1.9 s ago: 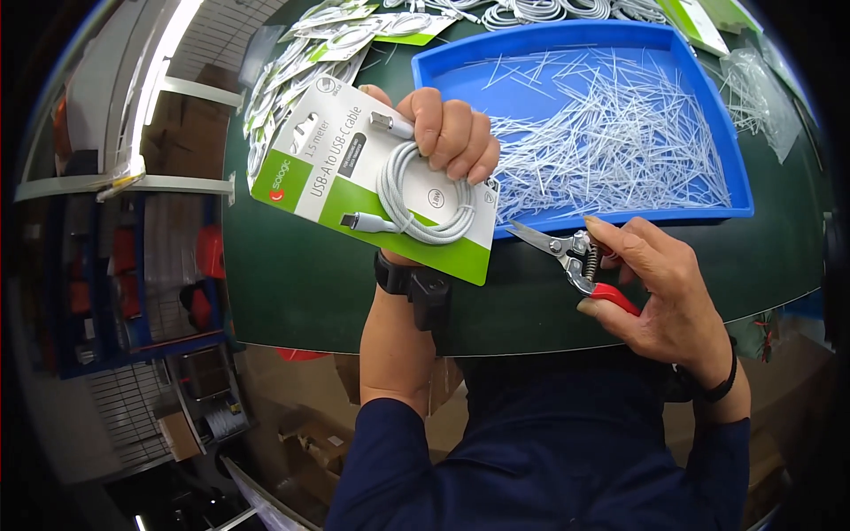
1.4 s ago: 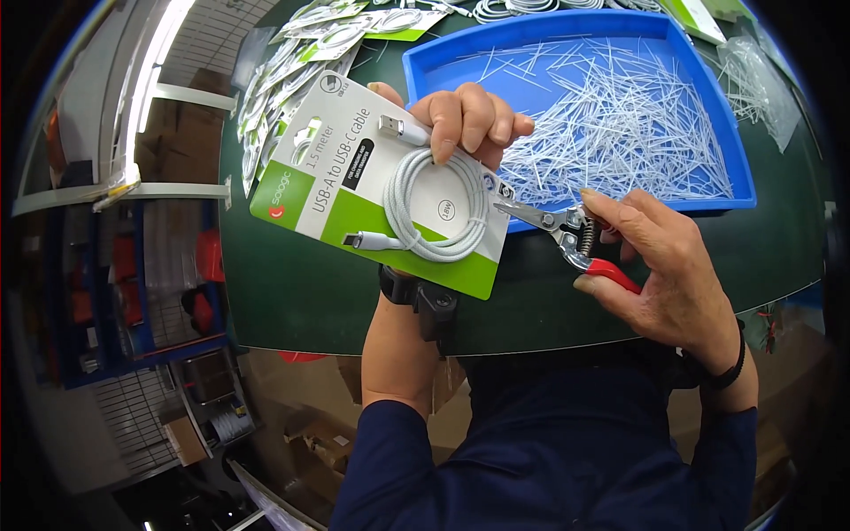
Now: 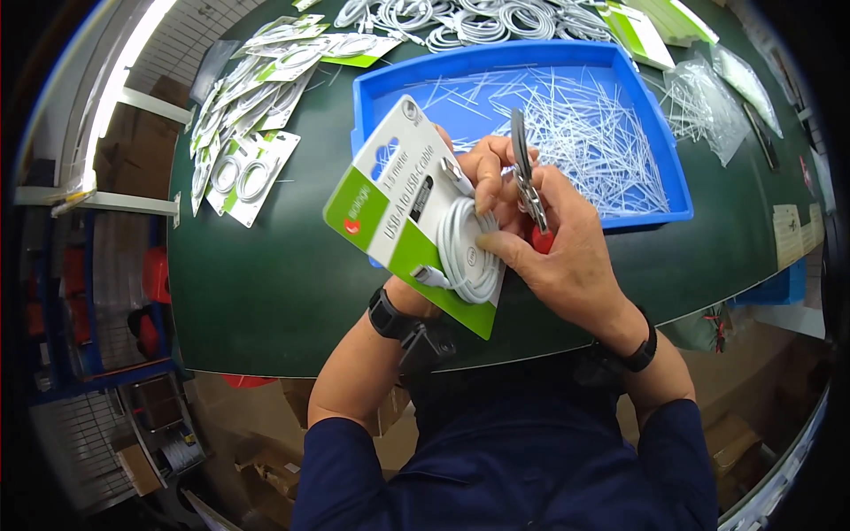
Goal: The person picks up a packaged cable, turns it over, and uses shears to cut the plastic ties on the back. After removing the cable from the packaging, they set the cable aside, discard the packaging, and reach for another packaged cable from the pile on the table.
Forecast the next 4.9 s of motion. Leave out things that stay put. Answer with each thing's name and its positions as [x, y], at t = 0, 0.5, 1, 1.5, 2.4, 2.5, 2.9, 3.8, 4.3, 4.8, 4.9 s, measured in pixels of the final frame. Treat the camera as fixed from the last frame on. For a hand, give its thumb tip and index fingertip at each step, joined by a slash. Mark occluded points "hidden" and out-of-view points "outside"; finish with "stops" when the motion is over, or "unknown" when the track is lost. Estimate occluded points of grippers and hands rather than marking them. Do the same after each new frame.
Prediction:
red-handled shears: [530, 195] [568, 239] [589, 255] [611, 199] [607, 199] [604, 198] [554, 228] [570, 212] [579, 231] [570, 244] [570, 242]
cable on green-white card: [422, 219] [497, 268] [507, 308] [269, 413] hidden hidden hidden hidden hidden hidden hidden
cable on green-white card: [256, 178] [256, 178] [256, 178] [256, 178] [249, 175] [248, 178] [373, 156] [484, 167] [523, 182] [531, 182] [530, 184]
left hand: [422, 136]/[479, 210] [507, 193]/[527, 234] [468, 216]/[512, 288] [205, 409]/[250, 396] [268, 197]/[246, 184] [267, 193]/[245, 181] [342, 142]/[359, 120] [479, 152]/[481, 121] [507, 151]/[522, 135] [513, 153]/[532, 141] [510, 152]/[530, 141]
right hand: [498, 241]/[515, 206] [513, 275]/[535, 242] [524, 306]/[542, 285] [576, 221]/[585, 193] [593, 239]/[591, 191] [594, 239]/[592, 191] [559, 276]/[570, 183] [571, 255]/[595, 182] [579, 270]/[602, 205] [578, 283]/[587, 211] [577, 282]/[585, 213]

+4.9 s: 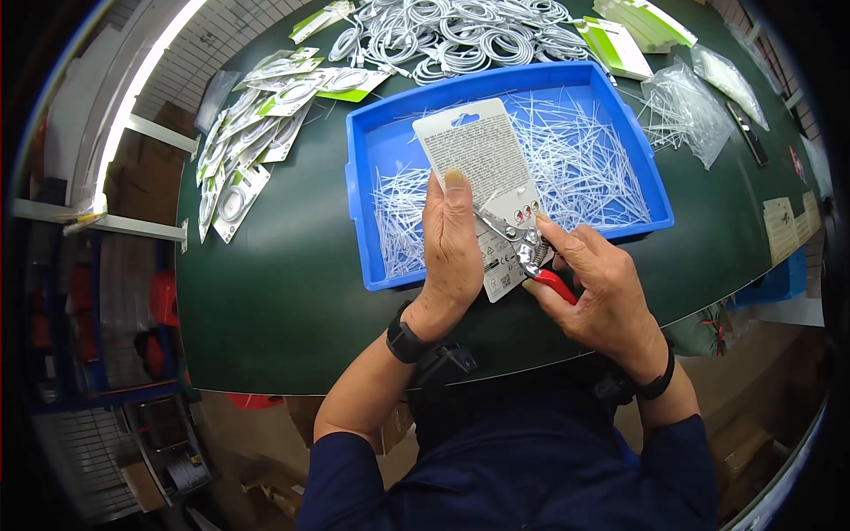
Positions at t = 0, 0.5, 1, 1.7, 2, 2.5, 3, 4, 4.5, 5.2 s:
red-handled shears: [526, 248] [548, 259] [521, 263] [527, 261] [544, 247] [506, 272] [459, 280] [502, 226] [513, 229] [590, 176]
cable on green-white card: [482, 196] [428, 188] [433, 199] [443, 193] [454, 158] [303, 229] [288, 234] [375, 285] [396, 327] [222, 472]
left hand: [449, 169]/[478, 155] [383, 163]/[424, 141] [389, 173]/[422, 147] [391, 171]/[424, 154] [412, 144]/[426, 126] [308, 150]/[339, 199] [315, 145]/[343, 215] [343, 178]/[411, 247] [349, 222]/[440, 277] [244, 331]/[329, 330]
right hand: [539, 286]/[537, 218] [554, 295]/[556, 226] [530, 301]/[535, 232] [533, 295]/[537, 232] [548, 288]/[557, 220] [528, 313]/[515, 234] [488, 320]/[467, 250] [464, 280]/[483, 251] [466, 284]/[486, 255] [534, 209]/[544, 183]

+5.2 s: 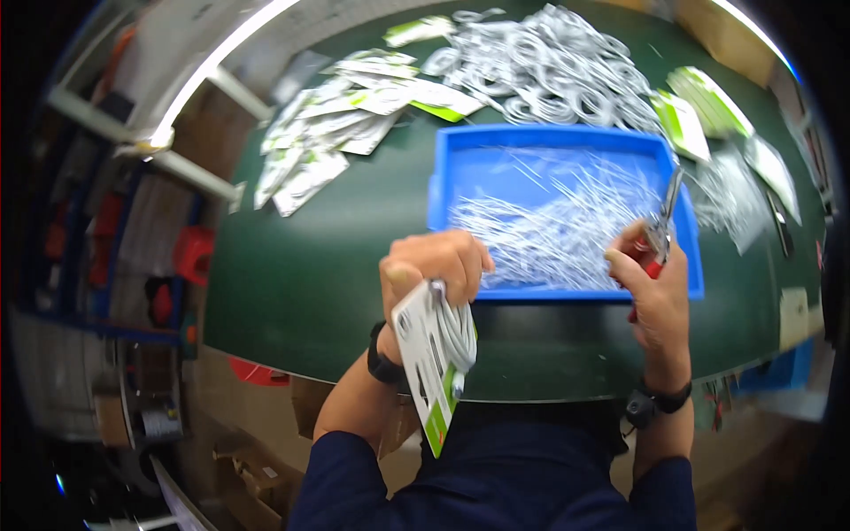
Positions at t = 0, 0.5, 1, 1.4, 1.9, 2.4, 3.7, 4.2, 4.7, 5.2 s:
red-handled shears: [659, 232] [635, 239] [644, 256] [629, 262] [582, 259] [598, 253] [590, 301] [584, 282] [586, 278] [596, 278]
cable on green-white card: [436, 356] [283, 387] hidden hidden hidden hidden hidden hidden hidden hidden
cable on green-white card: [272, 177] [272, 177] [284, 167] [278, 177] [453, 186] [526, 213] [531, 228] [547, 224] [554, 223] [563, 217]
left hand: [396, 265]/[439, 298] [219, 333]/[238, 342] [279, 187]/[272, 172] [272, 189]/[260, 179] [419, 168]/[434, 151] [531, 203]/[537, 179] [518, 206]/[532, 191] [545, 209]/[556, 197] [554, 206]/[564, 192] [568, 203]/[574, 188]
right hand: [615, 247]/[624, 230] [609, 258]/[613, 222] [627, 270]/[625, 238] [618, 286]/[616, 247] [576, 296]/[601, 229] [597, 293]/[622, 232] [586, 336]/[605, 279] [585, 318]/[600, 256] [580, 313]/[604, 255] [592, 313]/[614, 256]

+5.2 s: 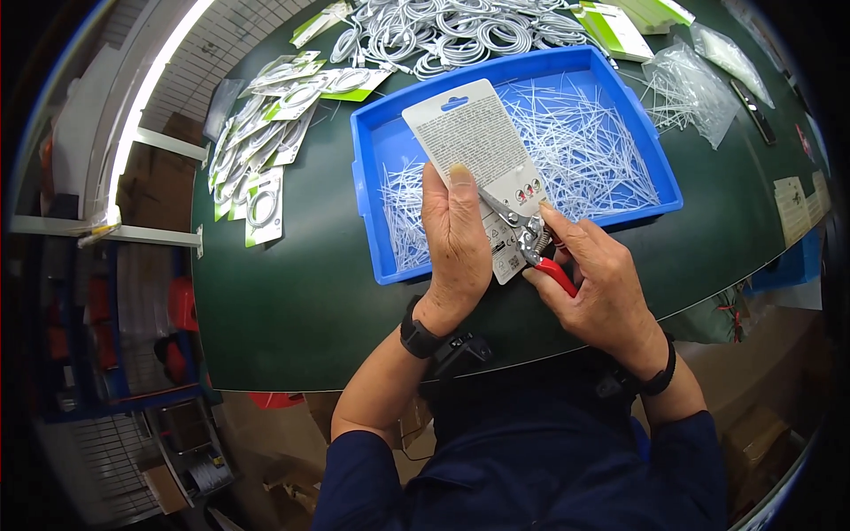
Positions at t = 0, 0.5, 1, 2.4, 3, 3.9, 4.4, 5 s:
red-handled shears: [530, 236] [561, 206] [468, 267] [485, 229] [535, 223] [512, 197] [504, 165] [431, 301]
cable on green-white card: [481, 175] [411, 133] [317, 225] [387, 244] [361, 251] hidden hidden hidden
cable on green-white card: [264, 207] [264, 207] [264, 207] [264, 207] [264, 207] [264, 207] [268, 202] [260, 236]
left hand: [457, 167]/[467, 144] [377, 131]/[404, 135] [312, 156]/[350, 209] [395, 179]/[413, 221] [355, 187]/[373, 229] [208, 368]/[219, 368] [275, 221]/[250, 216] [248, 267]/[235, 262]
right hand: [539, 277]/[544, 205] [557, 254]/[562, 177] [501, 304]/[473, 236] [466, 260]/[477, 225] [468, 278]/[478, 241] [502, 229]/[496, 186] [502, 194]/[491, 149] [455, 321]/[435, 271]

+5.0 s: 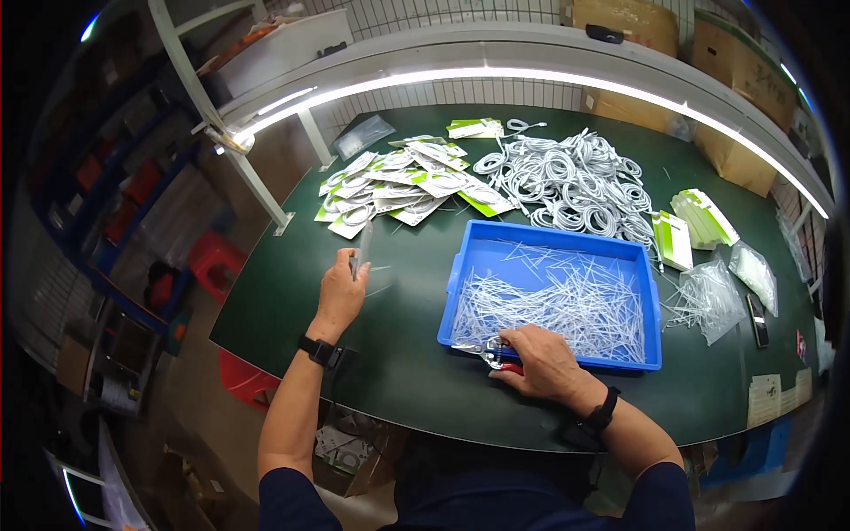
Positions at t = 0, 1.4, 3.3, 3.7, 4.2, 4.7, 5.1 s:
red-handled shears: [491, 353] [558, 298] [550, 312] [555, 308] [556, 303] [541, 318] [543, 318]
cable on green-white card: [361, 252] [515, 273] [524, 280] [526, 271] [503, 261] [493, 266] [495, 267]
left hand: [365, 264]/[353, 254] [511, 253]/[519, 244] [526, 257]/[539, 256] [531, 249]/[539, 246] [490, 238]/[505, 234] [473, 242]/[491, 238] [476, 240]/[494, 240]
right hand: [499, 374]/[505, 335] [556, 321]/[567, 280] [552, 341]/[560, 297] [555, 334]/[565, 291] [551, 329]/[560, 290] [544, 342]/[550, 300] [547, 342]/[551, 301]

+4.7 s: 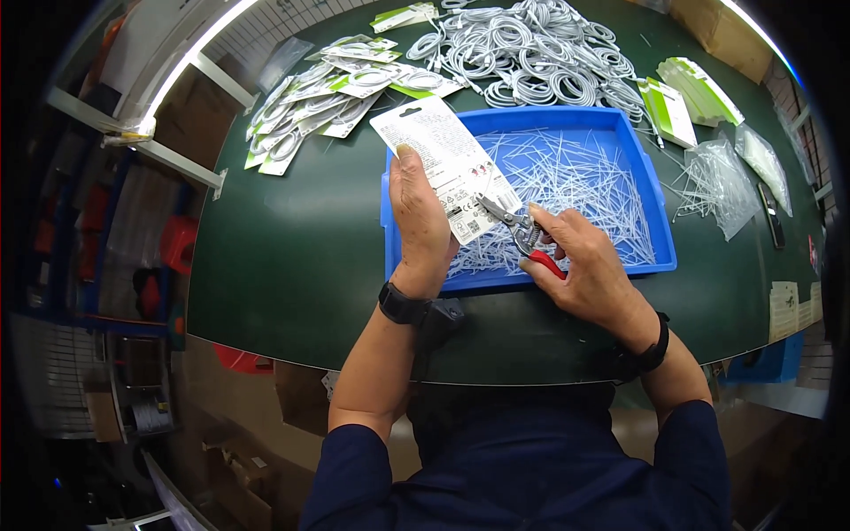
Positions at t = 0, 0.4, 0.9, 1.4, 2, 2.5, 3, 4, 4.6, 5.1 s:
red-handled shears: [522, 234] [526, 234] [527, 240] [536, 171] [465, 223] [469, 238] [477, 236] [517, 227] [542, 214] [569, 183]
cable on green-white card: [446, 169] [450, 170] [460, 167] [414, 117] [342, 152] [346, 150] [355, 148] [259, 204] [246, 382] hidden
left hand: [403, 145]/[431, 133] [407, 141]/[437, 135] [428, 136]/[448, 132] [379, 104]/[405, 104] [362, 87]/[371, 137] [347, 95]/[383, 146] [337, 105]/[388, 147] [225, 158]/[275, 175] [184, 365]/[210, 367] [336, 106]/[323, 99]
right hand: [532, 266]/[531, 207] [535, 266]/[534, 210] [538, 269]/[537, 217] [535, 213]/[531, 147] [495, 263]/[469, 192] [498, 279]/[476, 207] [505, 269]/[483, 207] [492, 255]/[505, 228] [525, 249]/[528, 192] [540, 207]/[547, 172]

